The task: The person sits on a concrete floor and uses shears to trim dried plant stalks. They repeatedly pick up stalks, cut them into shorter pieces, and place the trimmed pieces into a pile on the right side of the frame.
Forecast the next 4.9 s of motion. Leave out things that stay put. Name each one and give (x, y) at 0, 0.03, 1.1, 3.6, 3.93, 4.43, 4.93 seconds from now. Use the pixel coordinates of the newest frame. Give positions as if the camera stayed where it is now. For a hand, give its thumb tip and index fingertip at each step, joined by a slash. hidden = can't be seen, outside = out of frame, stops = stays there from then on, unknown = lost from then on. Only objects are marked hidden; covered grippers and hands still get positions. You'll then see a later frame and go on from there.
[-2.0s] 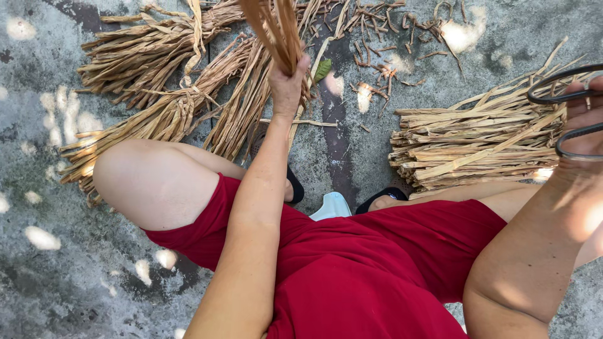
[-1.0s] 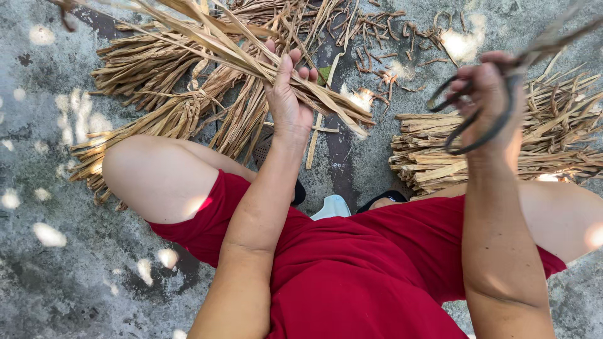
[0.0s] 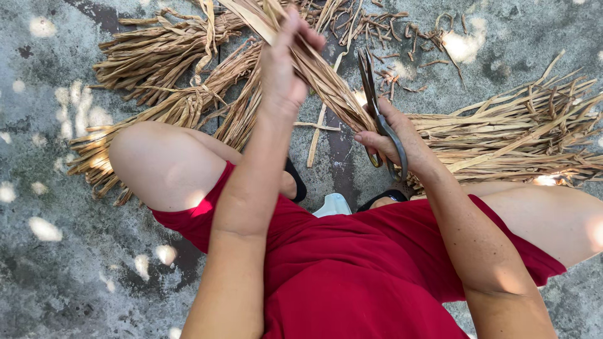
black metal shears: (376, 113) (375, 113) (419, 61) (477, 34) (491, 18) (431, 45) outside
bunch of dried reddish-tan stalks: (301, 52) (299, 52) (232, 24) (407, 45) (425, 28) outside outside
left hand: (290, 15)/(302, 27) (277, 4)/(292, 20) outside unknown
right hand: (354, 137)/(360, 115) (354, 138)/(360, 116) (386, 71)/(399, 58) (448, 18)/(455, 16) (451, 21)/outside (397, 53)/(413, 35) (495, 6)/outside

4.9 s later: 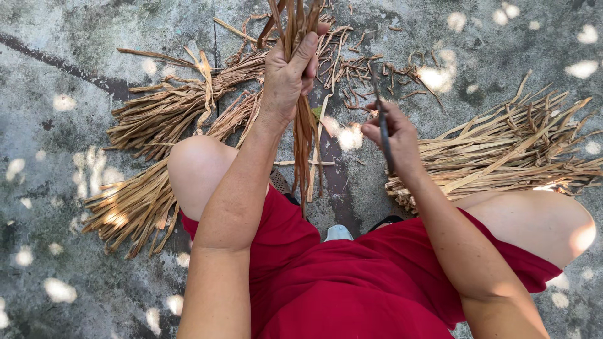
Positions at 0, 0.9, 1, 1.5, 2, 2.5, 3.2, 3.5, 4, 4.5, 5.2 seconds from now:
black metal shears: (381, 113) (397, 109) (405, 105) (351, 136) (443, 85) (448, 83) (395, 100) (396, 103) (400, 102) (383, 118) (400, 107)
bunch of dried reddish-tan stalks: (300, 80) (317, 91) (311, 87) (301, 108) (285, 102) (275, 91) (298, 106) (298, 104) (298, 102) (300, 98) (299, 97)
left hand: (313, 39)/(326, 31) (342, 78)/(357, 73) (332, 73)/(350, 71) (301, 86)/(329, 103) (296, 100)/(312, 110) (291, 85)/(304, 92) (328, 109)/(336, 118) (325, 105)/(334, 114) (315, 87)/(333, 106) (320, 88)/(325, 101) (313, 90)/(320, 97)
right hand: (360, 127)/(366, 109) (375, 133)/(383, 109) (385, 128)/(386, 110) (372, 144)/(329, 134) (418, 92)/(425, 76) (429, 89)/(426, 85) (376, 117)/(379, 104) (377, 118)/(378, 106) (381, 118)/(384, 107) (364, 140)/(371, 120) (378, 121)/(387, 108)

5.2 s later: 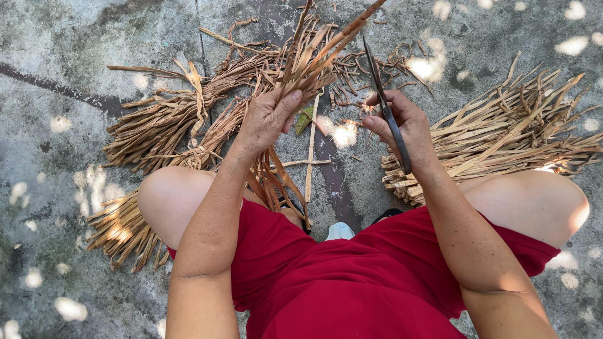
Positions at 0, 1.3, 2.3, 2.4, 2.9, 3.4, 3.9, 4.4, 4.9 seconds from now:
black metal shears: (383, 104) (385, 102) (396, 104) (396, 103) (352, 143) (372, 115) (376, 114) (368, 115) (364, 122)
bunch of dried reddish-tan stalks: (285, 102) (292, 109) (291, 115) (290, 115) (268, 121) (278, 127) (274, 127) (275, 124) (267, 119)
left hand: (297, 94)/(305, 100) (309, 104)/(314, 103) (306, 113)/(313, 104) (303, 111)/(315, 116) (256, 100)/(296, 107) (284, 115)/(309, 127) (281, 116)/(302, 127) (286, 114)/(304, 123) (273, 97)/(296, 100)
right hand: (363, 119)/(371, 105) (363, 121)/(371, 109) (372, 116)/(377, 105) (375, 111)/(377, 103) (350, 168)/(338, 150) (351, 130)/(356, 113) (353, 130)/(362, 112) (349, 137)/(355, 120) (341, 140)/(350, 112)

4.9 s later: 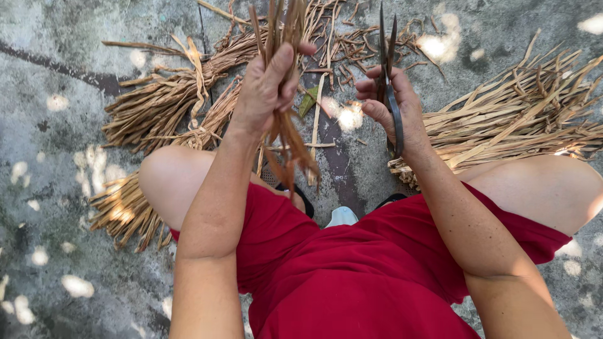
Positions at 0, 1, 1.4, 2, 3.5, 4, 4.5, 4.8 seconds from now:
black metal shears: (387, 85) (462, 98) (559, 125) outside hidden (554, 79) (557, 73) (561, 69)
bunch of dried reddish-tan stalks: (281, 75) (402, 126) (392, 102) (526, 119) hidden hidden hidden hidden
bunch of dried tan stalks: (259, 52) (259, 52) (259, 52) (259, 52) (187, 26) (159, 23) (90, 5) (73, 29)
left hand: (289, 47)/(314, 54) (390, 176)/(400, 136) (393, 132)/(394, 126) (491, 150)/(487, 111) (237, 111)/(223, 108) (231, 117)/(223, 109) (229, 98)/(228, 91) (226, 96)/(225, 92)
right hand: (362, 105)/(371, 74) (482, 63)/(467, 72) outside/(602, 108) outside unknown

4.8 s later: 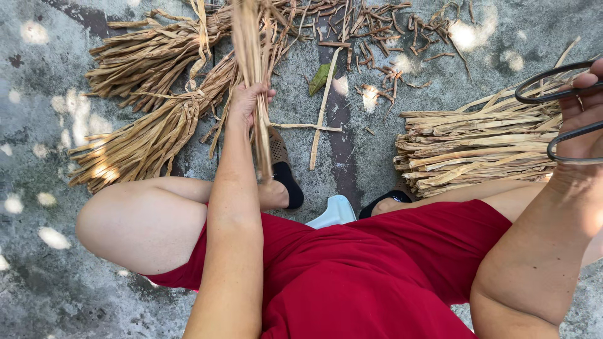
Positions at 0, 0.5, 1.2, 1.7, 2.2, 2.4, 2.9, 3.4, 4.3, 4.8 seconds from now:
black metal shears: (570, 111) (579, 113) (591, 115) (518, 96) (387, 118) (381, 141) (375, 162) (423, 125) (362, 157) (424, 111)
bunch of dried tan stalks: (251, 61) (262, 35) (266, 41) (299, 35) (325, 39) (336, 40) (329, 42) (411, 46) (307, 34) (327, 52)
left hand: (269, 80)/(268, 75) (293, 48)/(287, 42) (298, 55)/(299, 56) outside (359, 52)/(365, 43) (360, 44)/(366, 43) outside outside outside (342, 12)/(352, 38)
right hand: outside/(598, 88) outside outside (472, 97)/(497, 74) (360, 150)/(386, 103) (351, 144)/(368, 118) (348, 169)/(352, 148) (388, 136)/(394, 133) (352, 171)/(357, 150) (399, 134)/(413, 103)

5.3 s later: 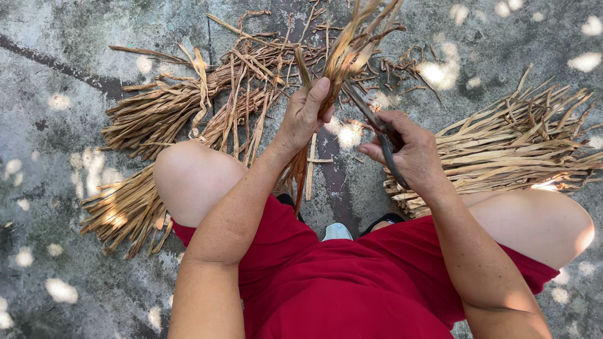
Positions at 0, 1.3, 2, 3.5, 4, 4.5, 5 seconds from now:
black metal shears: (379, 130) (377, 133) (373, 121) (389, 130) (391, 119) (385, 117) (486, 77)
bunch of dried tan stalks: (322, 94) (323, 94) (329, 90) (310, 91) (317, 91) (337, 120) (329, 106)
left hand: (321, 80)/(330, 105) (337, 90)/(335, 64) (345, 94)/(350, 81) (325, 84)/(334, 79) (332, 90)/(336, 89) (358, 122)/(358, 117) (345, 104)/(348, 103)
right hand: (362, 151)/(374, 120) (359, 150)/(367, 125) (358, 141)/(371, 112) (380, 137)/(372, 135) (379, 126)/(376, 130) (369, 122)/(384, 100) (445, 75)/(467, 63)

